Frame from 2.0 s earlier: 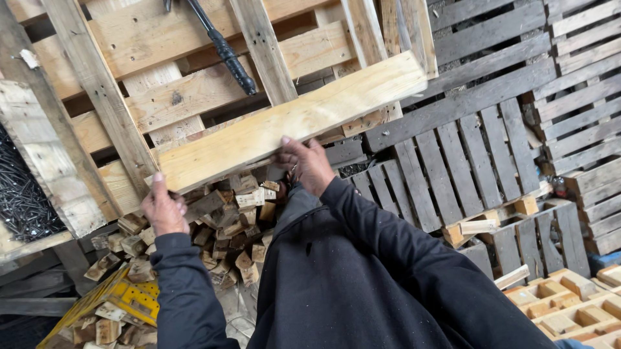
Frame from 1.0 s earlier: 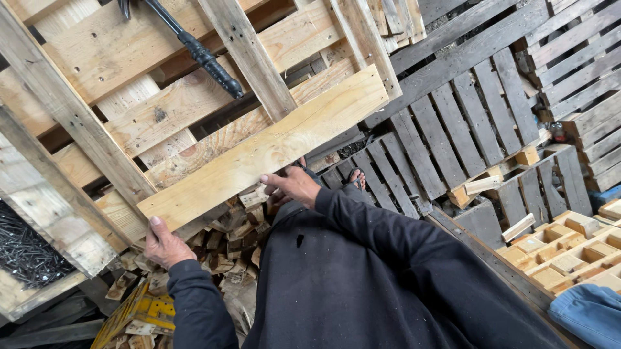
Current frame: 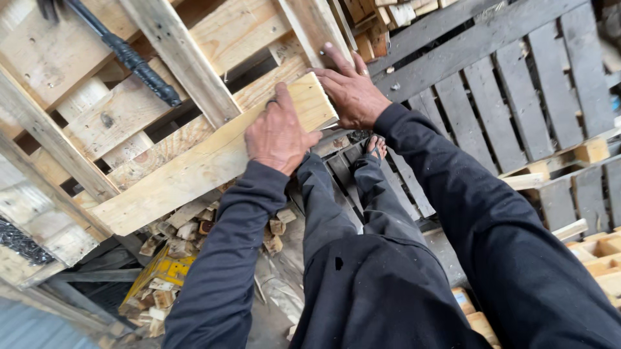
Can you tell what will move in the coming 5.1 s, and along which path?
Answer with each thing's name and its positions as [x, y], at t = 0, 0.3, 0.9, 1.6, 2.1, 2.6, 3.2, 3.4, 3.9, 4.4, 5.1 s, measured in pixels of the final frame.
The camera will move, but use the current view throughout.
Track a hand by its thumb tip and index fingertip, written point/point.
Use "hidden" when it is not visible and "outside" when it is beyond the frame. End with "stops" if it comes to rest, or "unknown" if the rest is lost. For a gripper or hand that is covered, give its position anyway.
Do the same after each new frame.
pale yellow wooden plank: [215, 158] [222, 160] [222, 160] [222, 159] [220, 160] [220, 159] [196, 158] [166, 170] [143, 180] [204, 172] [213, 167]
claw hammer with black grip: [109, 41] [109, 41] [109, 41] [109, 41] [109, 41] [109, 41] [109, 41] [109, 41] outside [433, 202] [349, 223]
left hand: [320, 137]/[275, 84] [317, 140]/[273, 89] [320, 142]/[270, 95] [318, 138]/[274, 90] [316, 141]/[275, 91] [316, 144]/[273, 94] [254, 96]/[256, 92] [262, 90]/[257, 72] [252, 79]/[255, 65] [258, 75]/[262, 68] [274, 118]/[283, 120]
right hand: [330, 105]/[292, 65] [328, 108]/[300, 73] [322, 130]/[302, 82] [321, 98]/[302, 74] [327, 100]/[301, 72] [325, 113]/[302, 76] [284, 42]/[259, 10] [106, 73]/[117, 39] [3, 7]/[35, 13] [394, 229]/[399, 228] [333, 243]/[331, 249]

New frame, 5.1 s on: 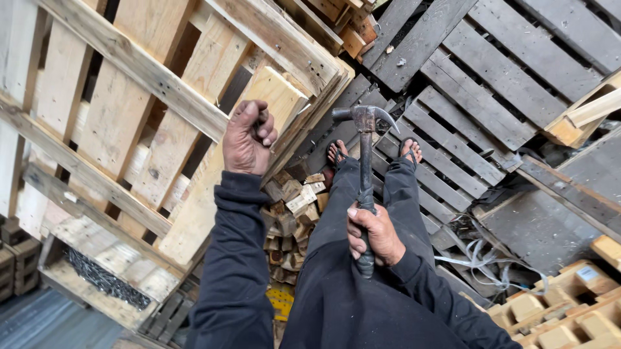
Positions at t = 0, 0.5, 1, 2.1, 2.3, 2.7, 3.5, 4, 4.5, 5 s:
pale yellow wooden plank: [219, 170] [228, 170] [231, 174] [226, 177] [228, 178] [221, 178] [217, 179] [207, 180] stops
claw hammer with black grip: [366, 186] [326, 191] [353, 167] [358, 130] [364, 131] [454, 192] [558, 95] [352, 111] [347, 119] [348, 134]
left hand: [249, 106]/[260, 106] [275, 103]/[269, 99] [279, 89]/[274, 86] [260, 81]/[257, 61] [239, 76]/[237, 64] [218, 73]/[212, 60] [216, 65]/[205, 54] [200, 52]/[203, 54] [248, 83]/[248, 83] [270, 92]/[260, 84]
right hand: [354, 210]/[355, 218] [310, 213]/[312, 221] [341, 195]/[351, 199] [355, 160]/[367, 163] [344, 156]/[355, 159] [339, 193]/[329, 163] [436, 114]/[394, 80] [340, 133]/[359, 129] [335, 143]/[349, 144] [343, 161]/[359, 158]

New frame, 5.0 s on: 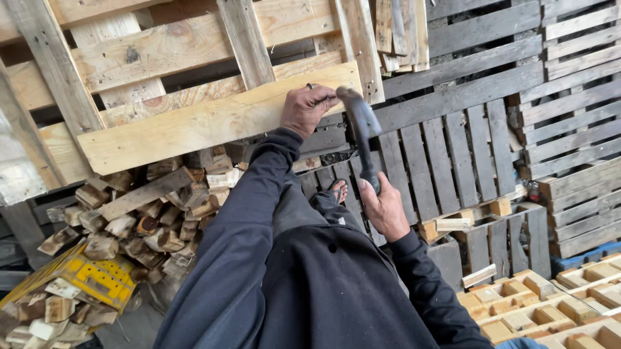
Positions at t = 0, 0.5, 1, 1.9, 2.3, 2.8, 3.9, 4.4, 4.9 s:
pale yellow wooden plank: [221, 120] [217, 119] [214, 119] [215, 119] [220, 109] [195, 105] stops
claw hammer with black grip: [367, 163] [371, 155] [383, 139] [367, 148] [367, 144] [278, 150] [207, 131] [137, 132] [151, 120]
left hand: [346, 97]/[344, 87] [288, 41]/[286, 36] [283, 42]/[274, 27] [288, 35]/[284, 37] [284, 24]/[269, 13] [166, 117]/[171, 119] [52, 135]/[42, 135] [53, 133]/[40, 131] [59, 138]/[81, 148]
right hand: [362, 180]/[366, 184] [367, 174]/[370, 186] [385, 164]/[383, 171] [361, 163]/[366, 173] [367, 158]/[368, 172] [287, 170]/[298, 176] [227, 146]/[250, 142] [165, 141]/[193, 137] [176, 128]/[205, 126]

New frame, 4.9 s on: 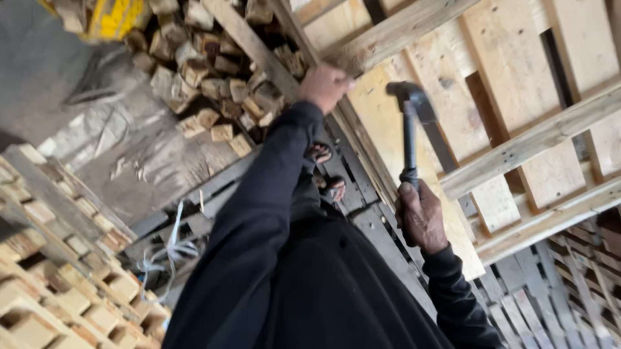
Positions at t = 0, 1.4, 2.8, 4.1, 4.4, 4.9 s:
pale yellow wooden plank: [417, 173] [417, 173] [409, 165] [402, 163] [401, 168] [401, 171]
claw hammer with black grip: [409, 165] [467, 117] stops
left hand: [367, 75]/[352, 83] [353, 118]/[329, 72] [361, 111]/[349, 89] [351, 83]/[349, 90] [348, 78]/[343, 92] [381, 117]/[352, 105]
right hand: [407, 186]/[400, 191] [459, 140]/[484, 124] [393, 109]/[393, 108] [388, 107]/[389, 113] [383, 95]/[385, 101] [370, 82]/[380, 94]

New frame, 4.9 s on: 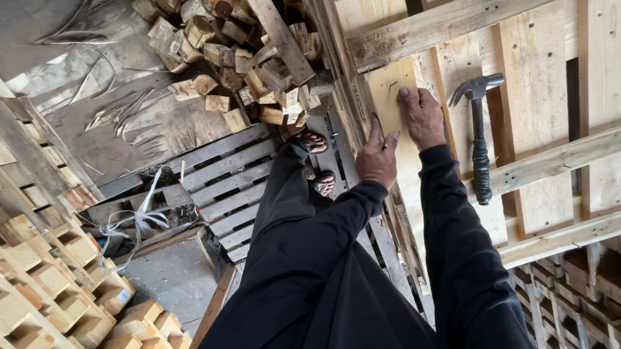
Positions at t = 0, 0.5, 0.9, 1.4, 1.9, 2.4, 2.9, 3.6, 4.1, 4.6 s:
pale yellow wooden plank: [411, 176] [411, 179] [417, 184] [422, 178] [423, 178] [422, 177] [421, 176] [426, 197] stops
claw hammer with black grip: [478, 136] [478, 136] [483, 138] [478, 143] [458, 129] [451, 130] [449, 126] [444, 213] [395, 224] [370, 216]
left hand: [403, 117]/[374, 99] [390, 107]/[375, 91] [354, 110]/[363, 117] [350, 116]/[352, 121] [348, 115]/[349, 121] [351, 116]/[351, 123] [352, 116]/[352, 122] [383, 108]/[375, 103] [367, 119]/[370, 126] [422, 104]/[421, 98]
right hand: [397, 79]/[402, 94] [399, 78]/[398, 92] [451, 112]/[477, 91] [469, 160]/[465, 162] [468, 149]/[458, 157] [506, 176]/[464, 168] [447, 165]/[443, 163] [444, 243]/[440, 245] [391, 238]/[386, 234] [368, 226]/[360, 229]

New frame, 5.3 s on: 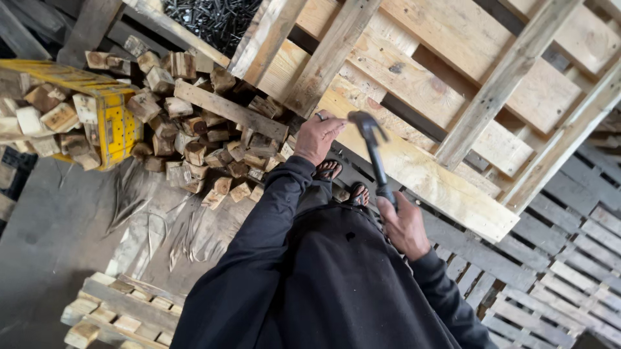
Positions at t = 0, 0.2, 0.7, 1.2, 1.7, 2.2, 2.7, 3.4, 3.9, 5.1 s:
claw hammer with black grip: [380, 179] [458, 218] [560, 266] [594, 235] [465, 194] [359, 189] [493, 179] [494, 189] [494, 189] hidden
left hand: [349, 119]/[350, 108] [325, 66]/[326, 62] [327, 53]/[324, 79] [303, 60]/[299, 71] [295, 64]/[294, 75] [299, 82]/[300, 86] [373, 207]/[364, 203] [382, 178]/[385, 165] [386, 205]/[393, 174] [376, 187]/[401, 149]
right hand: [379, 201]/[385, 201] [413, 225]/[404, 208] [478, 266]/[472, 225] [551, 257]/[544, 219] [412, 201]/[411, 186] [364, 215]/[373, 214] [489, 198]/[509, 197] [385, 218]/[414, 198] [425, 181]/[428, 154] [396, 193]/[422, 161]

